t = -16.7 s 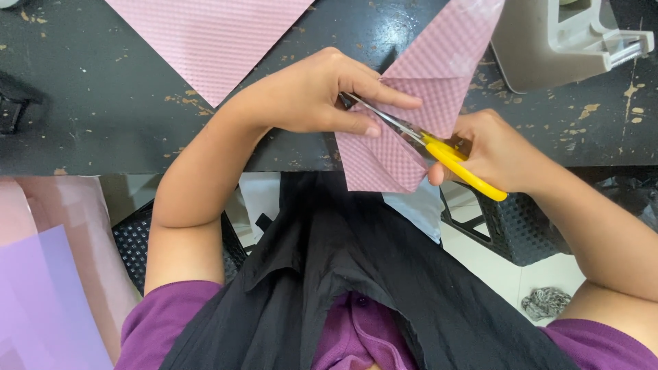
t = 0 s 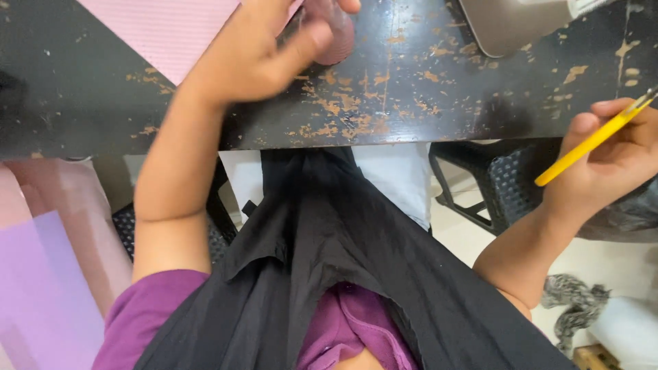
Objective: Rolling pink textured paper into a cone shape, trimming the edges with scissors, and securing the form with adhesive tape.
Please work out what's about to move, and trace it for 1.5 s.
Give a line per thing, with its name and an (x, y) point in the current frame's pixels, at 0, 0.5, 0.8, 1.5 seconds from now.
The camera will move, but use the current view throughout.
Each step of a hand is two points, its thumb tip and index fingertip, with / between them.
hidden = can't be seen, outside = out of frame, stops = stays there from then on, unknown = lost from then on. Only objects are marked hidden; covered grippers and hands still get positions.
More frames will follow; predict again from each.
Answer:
pink textured paper cone: (329, 31) (271, 73) (296, 162) (290, 164)
yellow-handled scissors: (629, 111) (434, 143) (394, 161) (383, 171)
left hand: (322, 27)/(341, 16) (308, 99)/(249, 46) (325, 192)/(261, 198) (319, 192)/(250, 205)
right hand: (588, 114)/(594, 114) (414, 186)/(433, 130) (446, 230)/(355, 149) (420, 233)/(358, 177)

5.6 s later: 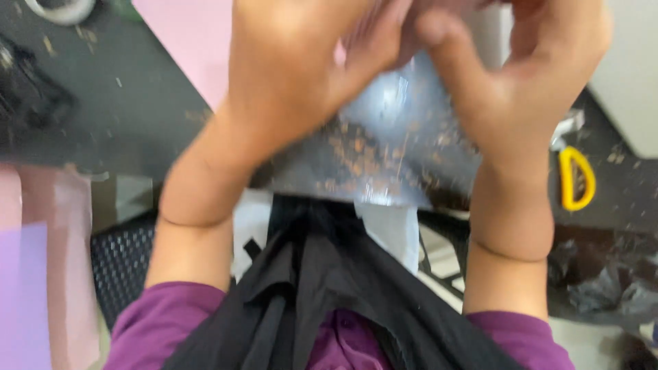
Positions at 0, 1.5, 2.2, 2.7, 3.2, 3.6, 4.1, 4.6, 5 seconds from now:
pink textured paper cone: (401, 26) outside outside outside outside outside outside outside (404, 1)
yellow-handled scissors: (569, 154) (569, 154) (569, 154) (569, 154) (569, 154) (562, 140) (592, 268) (386, 169) (382, 184)
left hand: outside/(372, 20) outside outside outside outside outside outside (286, 40)/outside (289, 79)/(353, 5)

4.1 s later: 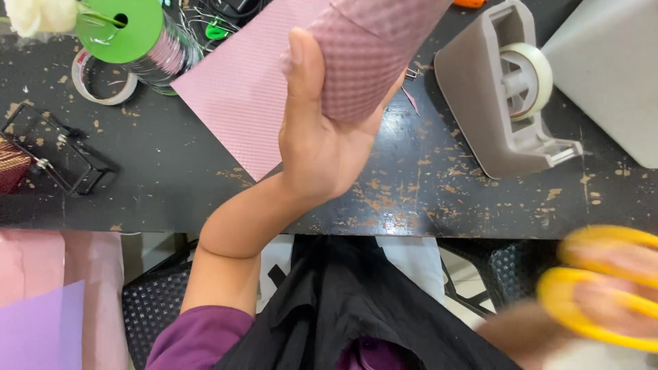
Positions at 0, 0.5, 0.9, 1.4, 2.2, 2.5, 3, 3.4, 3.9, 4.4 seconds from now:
pink textured paper cone: (372, 51) (389, 65) (412, 79) (474, 84) (479, 89) (481, 90) (477, 90) (448, 79) (466, 86) (496, 93)
yellow-handled scissors: (622, 283) (415, 219) (417, 229) (472, 213) (485, 197) (496, 195) (505, 187) (473, 178) (494, 184) (492, 202)
left hand: (293, 53)/(366, 3) (320, 120)/(356, 60) (322, 148)/(369, 83) (384, 108)/(437, 91) (400, 113)/(440, 95) (405, 116)/(446, 95) (406, 118)/(442, 99) (419, 99)/(437, 75) (433, 112)/(450, 88) (433, 118)/(442, 94)
right hand: (593, 279)/(617, 262) (441, 254)/(362, 224) (407, 238)/(361, 224) (494, 288)/(399, 197) (452, 203)/(419, 178) (464, 193)/(430, 175) (479, 207)/(440, 165) (447, 263)/(415, 156) (465, 222)/(445, 167) (472, 263)/(447, 182)

